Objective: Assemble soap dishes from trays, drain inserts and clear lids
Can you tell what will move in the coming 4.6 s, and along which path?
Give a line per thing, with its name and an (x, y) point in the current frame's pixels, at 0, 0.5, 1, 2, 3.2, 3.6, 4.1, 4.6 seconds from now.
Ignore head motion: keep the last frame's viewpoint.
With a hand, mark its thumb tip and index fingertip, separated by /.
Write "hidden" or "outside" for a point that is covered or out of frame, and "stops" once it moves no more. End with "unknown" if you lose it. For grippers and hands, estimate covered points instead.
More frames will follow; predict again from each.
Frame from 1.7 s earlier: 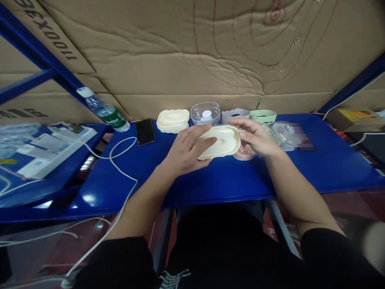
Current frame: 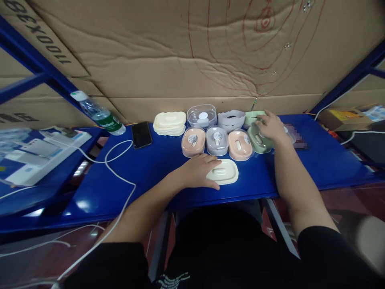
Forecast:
cream soap dish tray: (222, 171) (222, 171) (223, 171) (217, 183) (217, 183) (217, 183) (216, 186) (216, 181)
green drain insert: (254, 117) (256, 117) (258, 115) (210, 141) (216, 168) (217, 169) (216, 172) (215, 168)
left hand: (219, 190)/(222, 163) (220, 188)/(222, 163) (217, 191)/(220, 163) (214, 162)/(206, 129) (209, 185)/(219, 161) (207, 186)/(219, 162) (206, 187)/(216, 164) (206, 189)/(219, 149)
right hand: (257, 122)/(257, 118) (259, 122)/(258, 120) (262, 117)/(262, 116) (214, 154)/(209, 151) (224, 185)/(209, 159) (225, 188)/(213, 164) (224, 192)/(212, 165) (223, 182)/(213, 160)

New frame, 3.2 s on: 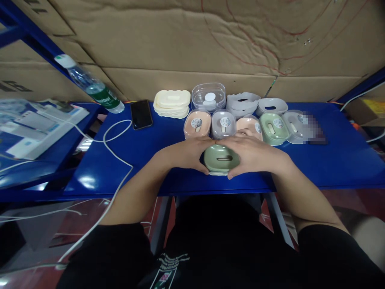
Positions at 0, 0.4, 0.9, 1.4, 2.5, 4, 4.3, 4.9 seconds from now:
cream soap dish tray: (220, 173) (220, 173) (219, 177) (219, 172) (219, 170) (222, 160) stops
clear lid with sticker: (209, 95) (209, 95) (209, 95) (209, 95) (209, 95) (209, 94) (210, 98) (226, 72)
left hand: (211, 175)/(224, 150) (209, 175)/(224, 151) (208, 177)/(220, 153) (207, 178)/(226, 137) (209, 174)/(220, 143) (213, 169)/(221, 139) (213, 173)/(223, 141) (218, 153)/(218, 116)
right hand: (227, 177)/(213, 148) (228, 179)/(217, 153) (227, 183)/(216, 154) (226, 173)/(217, 148) (226, 176)/(216, 149) (225, 102)/(221, 102) (223, 104)/(221, 101) (236, 82)/(239, 86)

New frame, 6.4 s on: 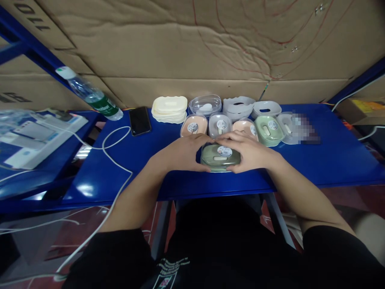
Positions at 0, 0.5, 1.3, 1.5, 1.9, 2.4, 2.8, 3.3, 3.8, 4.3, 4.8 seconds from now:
cream soap dish tray: (220, 169) (218, 170) (219, 169) (219, 170) (220, 170) (214, 173) (209, 175) hidden hidden hidden hidden
green drain insert: (220, 158) (219, 159) (220, 159) (220, 159) (219, 160) (214, 162) (209, 164) (192, 172) (158, 160) (167, 137) (169, 136)
clear lid with sticker: (221, 154) (220, 156) (221, 156) (220, 156) (220, 157) (215, 160) (209, 161) (192, 170) (158, 157) (167, 135) (168, 132)
cream soap dish tray: (170, 106) (170, 106) (170, 106) (170, 106) (170, 106) (170, 106) (170, 106) (170, 106) (170, 106) (175, 104) (176, 91)
left hand: (211, 170)/(217, 143) (209, 172)/(216, 146) (210, 172)/(217, 147) (209, 172)/(216, 147) (208, 172)/(217, 147) (200, 171)/(210, 149) (193, 176)/(205, 148) (183, 170)/(189, 157) (159, 118)/(155, 110) (174, 115)/(175, 110) (174, 101)/(174, 99)
right hand: (227, 169)/(212, 143) (226, 172)/(211, 147) (227, 177)/(214, 147) (227, 177)/(214, 147) (227, 181)/(213, 147) (229, 178)/(214, 151) (227, 174)/(210, 156) (207, 186)/(194, 167) (172, 172)/(166, 165) (169, 156)/(163, 138) (207, 138)/(207, 116)

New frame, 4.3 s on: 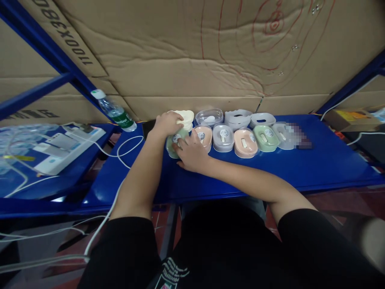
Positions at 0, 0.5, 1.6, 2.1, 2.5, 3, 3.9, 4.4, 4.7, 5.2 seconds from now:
cream soap dish tray: (183, 117) (185, 106) (231, 172) (232, 169) (232, 167) stops
lavender-grey drain insert: (238, 116) (238, 116) (238, 116) (238, 116) (238, 116) (238, 117) (238, 112) (228, 138) (236, 148) (233, 163)
left hand: (181, 126)/(182, 122) (183, 114)/(182, 113) (226, 191)/(234, 160) (224, 185)/(236, 156) (226, 183)/(234, 160) (226, 183)/(233, 159) (230, 165)/(233, 148) (228, 158)/(234, 138) (223, 164)/(237, 144) (223, 179)/(232, 149)
right hand: (178, 162)/(172, 146) (213, 144)/(212, 126) (233, 163)/(242, 167) (235, 157)/(246, 157) (249, 123)/(246, 119) (246, 127)/(243, 118) (246, 115)/(244, 115) (242, 133)/(239, 136) (241, 132)/(238, 138) (230, 142)/(229, 144)

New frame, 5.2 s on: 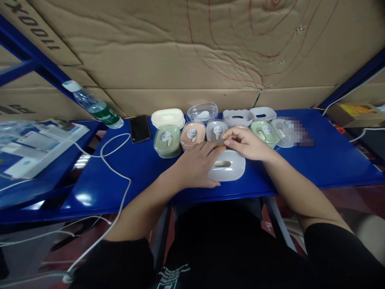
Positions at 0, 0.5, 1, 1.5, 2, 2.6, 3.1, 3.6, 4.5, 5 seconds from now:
cream soap dish tray: (224, 165) (223, 167) (221, 168) (225, 181) (226, 184) (226, 181) (226, 181) (226, 180) stops
left hand: (216, 181)/(226, 148) (221, 183)/(223, 151) (215, 185)/(221, 152) (219, 187)/(222, 159) (219, 189)/(222, 161) (214, 181)/(221, 160) (215, 180)/(223, 158) (214, 182)/(223, 158) (214, 179)/(223, 154) (212, 181)/(222, 154)
right hand: (223, 141)/(223, 143) (222, 143)/(221, 140) (221, 146)/(219, 143) (219, 161)/(220, 161) (223, 163)/(225, 162) (224, 168)/(226, 162) (224, 168)/(226, 162) (226, 168)/(226, 162) (223, 162)/(223, 159) (223, 160)/(223, 158)

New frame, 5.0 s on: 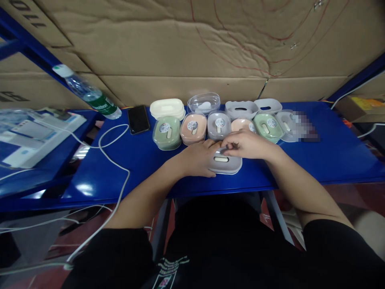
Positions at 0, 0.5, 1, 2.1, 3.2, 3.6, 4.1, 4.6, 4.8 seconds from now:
cream soap dish tray: (224, 173) (225, 172) (222, 171) (219, 164) (223, 164) stops
clear lid with sticker: (204, 103) (204, 103) (204, 103) (204, 103) (204, 103) (205, 102) (205, 97) (235, 121) (225, 132)
left hand: (213, 175)/(224, 148) (218, 175)/(226, 148) (220, 173)/(224, 148) (180, 113)/(177, 109) (185, 109)/(182, 104) (188, 109)/(194, 105) (198, 104)/(198, 106) (228, 147)/(229, 145) (222, 147)/(223, 145)
right hand: (224, 154)/(224, 152) (226, 168)/(228, 159) (227, 175)/(230, 162) (220, 177)/(220, 164) (220, 156)/(223, 149) (222, 146)/(225, 146) (223, 140)/(223, 135) (219, 152)/(233, 94) (220, 160)/(221, 106)

